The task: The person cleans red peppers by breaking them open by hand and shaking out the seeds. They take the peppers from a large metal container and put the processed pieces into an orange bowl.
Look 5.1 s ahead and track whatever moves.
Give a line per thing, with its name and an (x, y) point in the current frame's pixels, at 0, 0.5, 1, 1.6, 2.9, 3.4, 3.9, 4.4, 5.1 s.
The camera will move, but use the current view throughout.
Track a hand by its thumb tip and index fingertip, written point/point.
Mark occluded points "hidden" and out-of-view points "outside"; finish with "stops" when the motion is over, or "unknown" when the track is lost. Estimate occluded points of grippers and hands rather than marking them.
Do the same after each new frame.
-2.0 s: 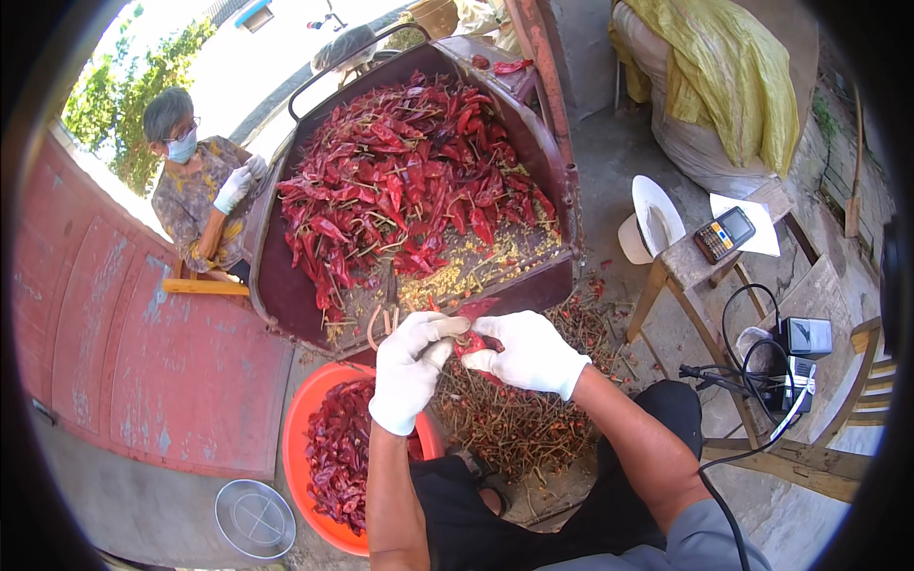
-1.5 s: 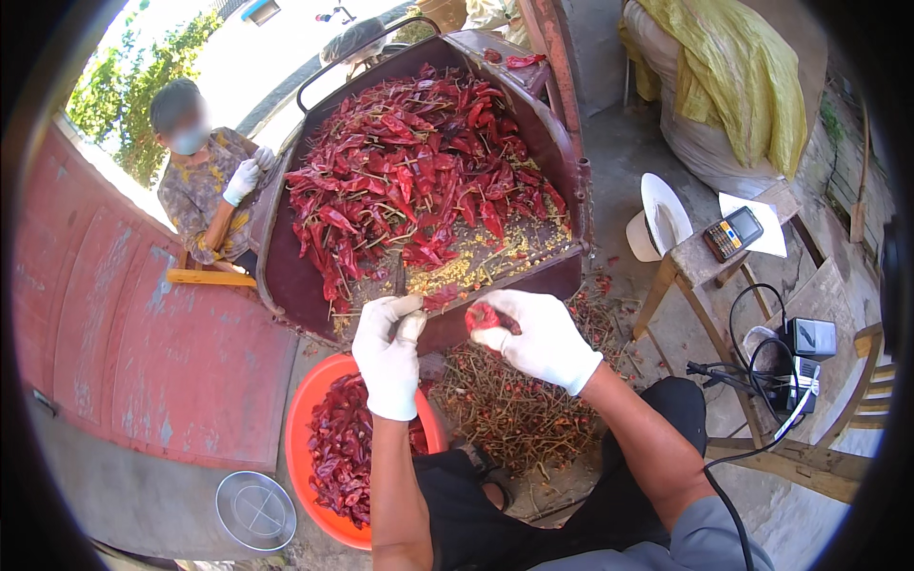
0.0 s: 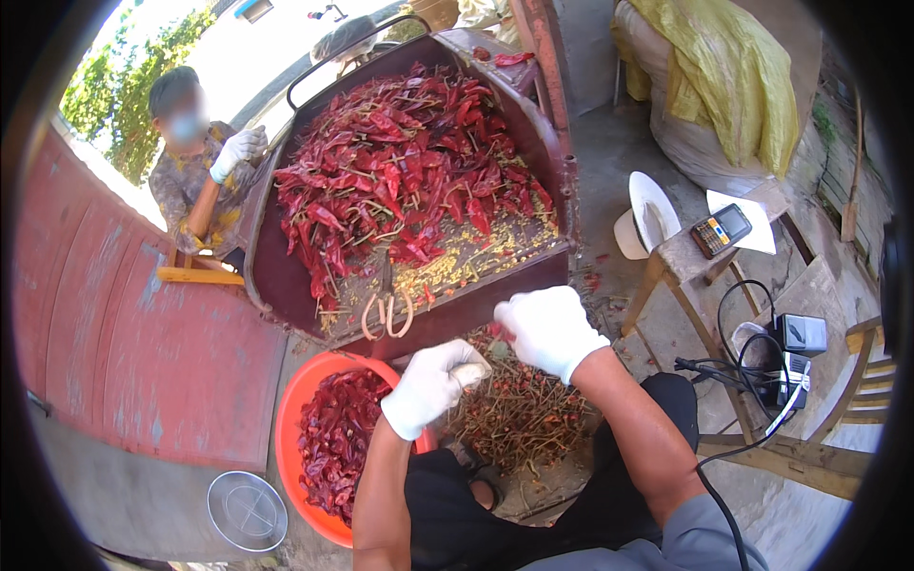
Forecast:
bunch of red peppers: (498, 331) (477, 341) (478, 342) (467, 359) (448, 324) (469, 322) (479, 316) stops
red pepper: hidden hidden (414, 254) (414, 254) (412, 253) (433, 311) hidden hidden hidden
left hand: (481, 370)/(480, 371) (474, 340)/(463, 342) (436, 326)/(443, 325) (457, 338)/(463, 345) (400, 259)/(386, 245) (432, 332)/(424, 311) (446, 343)/(437, 328) (440, 330)/(435, 314) (435, 331)/(436, 326)
right hand: (507, 332)/(507, 325) (480, 347)/(484, 334) (455, 356)/(475, 337) (479, 365)/(487, 357) (436, 333)/(437, 318) (449, 302)/(438, 297) (452, 320)/(455, 317) (452, 327)/(449, 318) (451, 328)/(449, 325)

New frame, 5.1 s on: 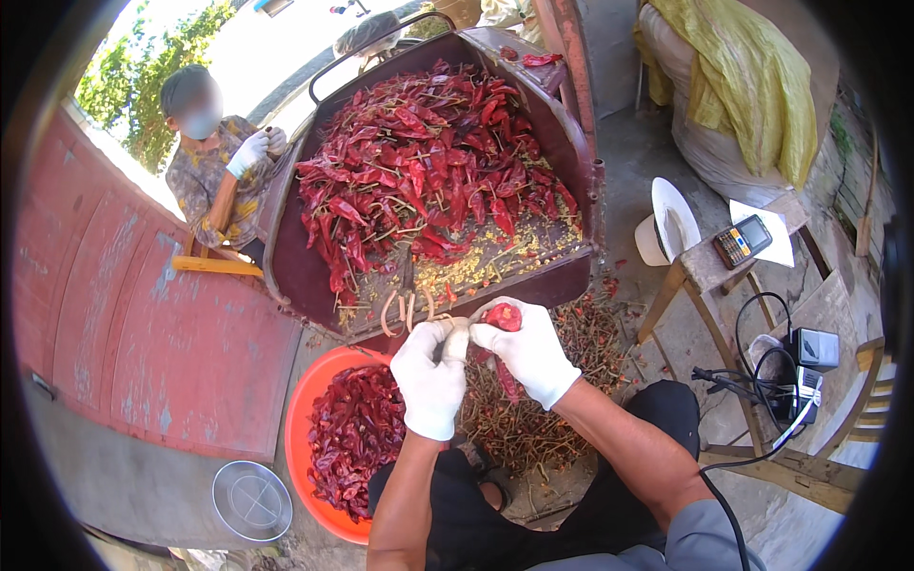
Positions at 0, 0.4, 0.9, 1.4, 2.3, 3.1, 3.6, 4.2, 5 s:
bunch of red peppers: (501, 323) (511, 314) (486, 321) (450, 351) hidden hidden hidden hidden hidden
bunch of red peppers: hidden hidden hidden hidden hidden hidden (436, 258) (443, 314) (465, 359)
left hand: (458, 331)/(459, 325) (409, 310)/(419, 317) (505, 366)/(450, 307) (457, 384)/(425, 349) (416, 298)/(412, 284) (461, 242)/(456, 217) (427, 277)/(414, 266) (437, 337)/(428, 297) (450, 334)/(449, 329)
right hand: (475, 328)/(472, 325) (500, 292)/(498, 297) (471, 318)/(463, 319) (426, 353)/(430, 355) (420, 368)/(411, 359) (451, 322)/(443, 324) (471, 315)/(464, 307) (466, 334)/(466, 284) (448, 354)/(445, 359)

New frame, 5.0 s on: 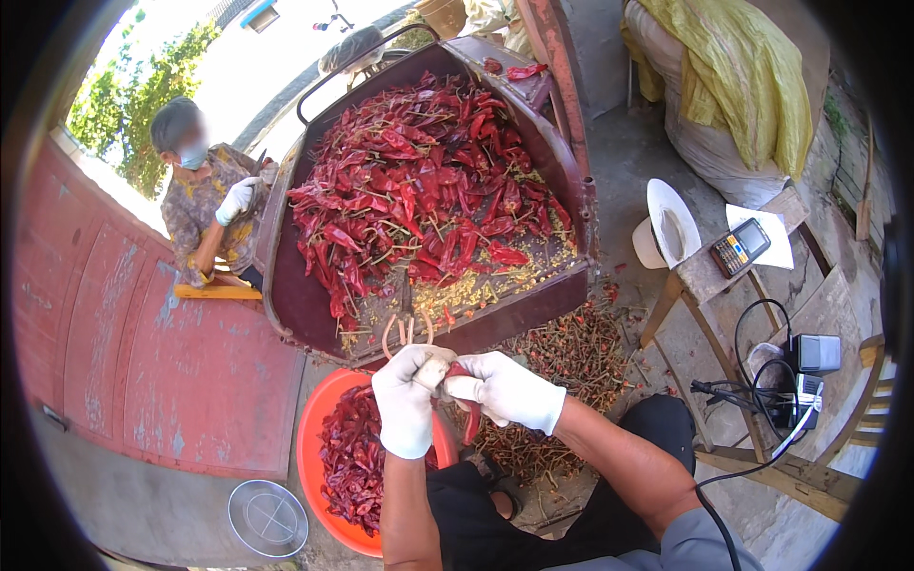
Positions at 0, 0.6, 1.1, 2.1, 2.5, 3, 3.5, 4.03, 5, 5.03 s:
bunch of red peppers: (464, 385) (469, 357) (476, 351) (468, 366) (448, 409) (465, 362) (507, 313) (497, 327) (492, 351) (492, 347)
red pepper: (458, 251) (458, 251) (455, 255) (469, 366) hidden hidden hidden hidden hidden hidden
red pepper: (507, 256) (507, 256) (507, 256) (507, 256) (507, 256) (491, 267) (473, 280) (492, 322) hidden hidden
left hand: (448, 363)/(447, 357) (430, 309)/(419, 289) (436, 285)/(432, 279) (443, 340)/(454, 344) (392, 301)/(411, 307) (527, 270)/(511, 253) (467, 306)/(450, 284) (471, 365)/(470, 347) (403, 332)/(415, 328) (409, 333)/(418, 327)
right hand: (447, 382)/(445, 385) (440, 371)/(460, 360) (461, 348)/(468, 347) (452, 376)/(466, 391) (438, 423)/(436, 404) (447, 366)/(461, 380) (494, 309)/(490, 322) (479, 337)/(481, 340) (467, 357)/(469, 357) (469, 353)/(471, 353)

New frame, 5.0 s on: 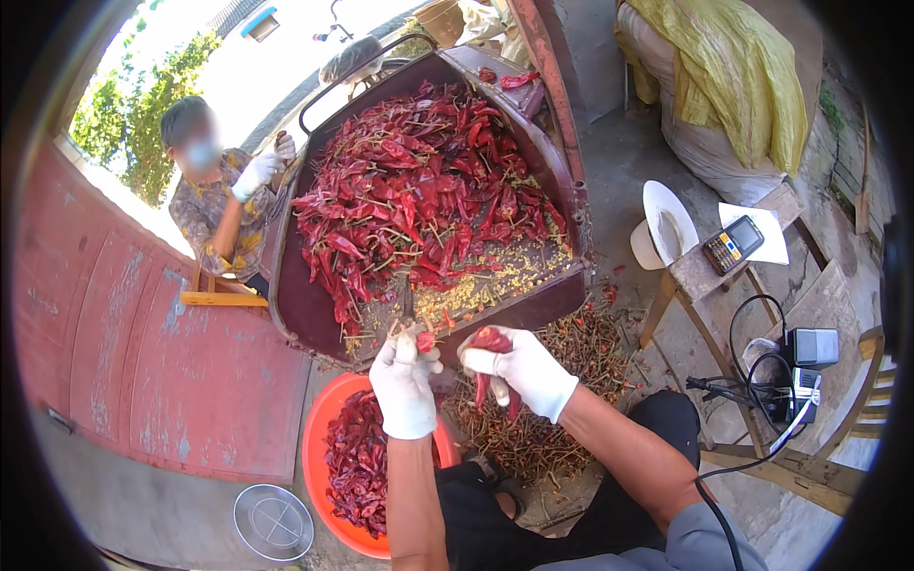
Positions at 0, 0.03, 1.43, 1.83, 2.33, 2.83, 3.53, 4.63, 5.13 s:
bunch of red peppers: (490, 350) (490, 346) (494, 344) (496, 332) (503, 320) (492, 339) (479, 363) (470, 351) (499, 336)
red pepper: hidden hidden hidden hidden hidden hidden (430, 277) (424, 278) (440, 305)
left hand: (404, 332)/(416, 329) (409, 333)/(419, 328) (449, 299)/(440, 290) (440, 270)/(428, 270) (474, 359)/(468, 346) (457, 379)/(451, 366) (393, 334)/(408, 336) (423, 299)/(418, 289) (431, 327)/(430, 313)
right hand: (465, 356)/(467, 356) (467, 352)/(470, 353) (466, 359)/(468, 357) (468, 346)/(466, 341) (482, 318)/(487, 316) (470, 352)/(476, 334) (455, 374)/(453, 366) (450, 363)/(453, 362) (481, 323)/(482, 324)

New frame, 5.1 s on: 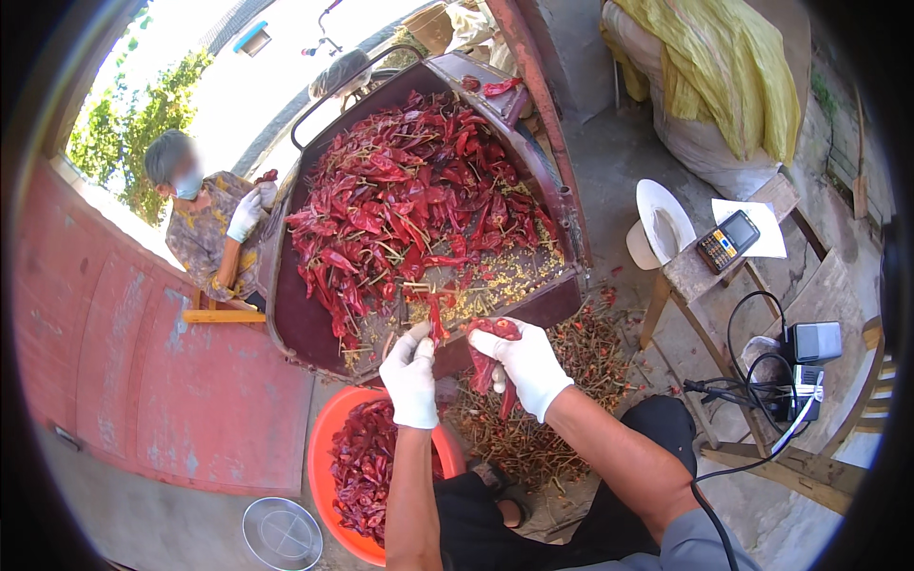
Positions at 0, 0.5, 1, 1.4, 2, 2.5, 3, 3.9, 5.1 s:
bunch of red peppers: (493, 347) (490, 333) (484, 327) (467, 323) (479, 310) (472, 334) (470, 346) (466, 348) (473, 367)
red pepper: (436, 317) (432, 310) (455, 311) (444, 316) hidden hidden hidden hidden hidden
left hand: (427, 339)/(426, 325) (422, 327)/(420, 312) (460, 344)/(464, 330) (456, 360)/(464, 352) (437, 327)/(444, 325) (446, 315)/(444, 310) (425, 322)/(439, 330) (394, 365)/(417, 369) (435, 345)/(439, 342)
right hand: (475, 334)/(476, 335) (475, 313)/(480, 322) (472, 302)/(472, 312) (456, 309)/(461, 320) (462, 320)/(463, 298) (455, 344)/(466, 313) (448, 369)/(452, 355) (451, 361)/(445, 333) (452, 361)/(447, 364)

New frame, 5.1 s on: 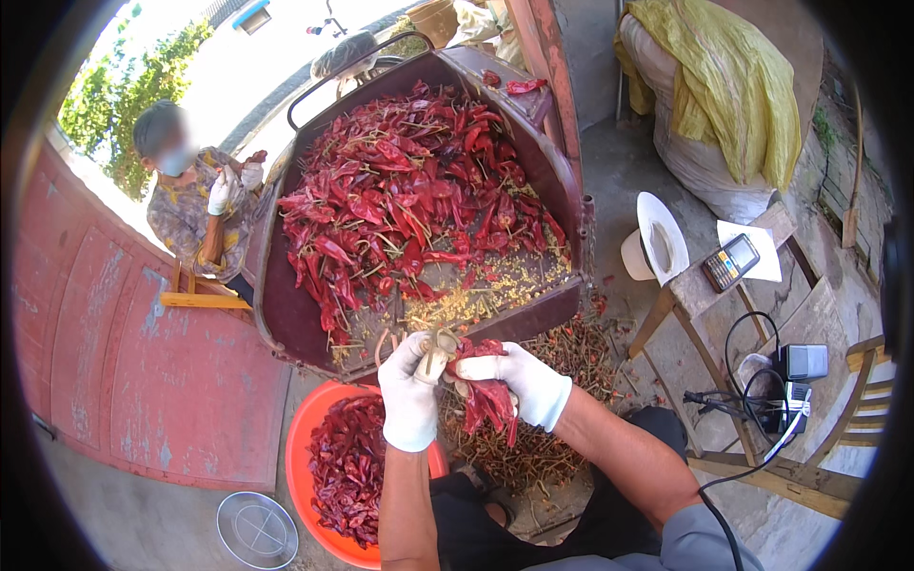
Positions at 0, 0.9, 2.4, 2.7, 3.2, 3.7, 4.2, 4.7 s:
bunch of red peppers: (481, 374) (482, 348) hidden hidden hidden hidden hidden hidden
red pepper: (447, 257) (447, 257) (447, 257) (447, 257) (438, 277) (453, 311) (472, 355) (520, 315)
left hand: (442, 350)/(446, 346) (432, 373)/(424, 356) (393, 363)/(383, 343) (423, 288)/(408, 267) (420, 303)/(414, 284) (473, 355)/(470, 336) (451, 348)/(458, 345) (447, 337)/(454, 340)
right hand: (461, 367)/(454, 369) (459, 359)/(458, 337) (436, 405)/(438, 387) (442, 390)/(441, 375) (457, 361)/(458, 343) (481, 366)/(484, 328) (468, 365)/(470, 357) (485, 321)/(495, 330)

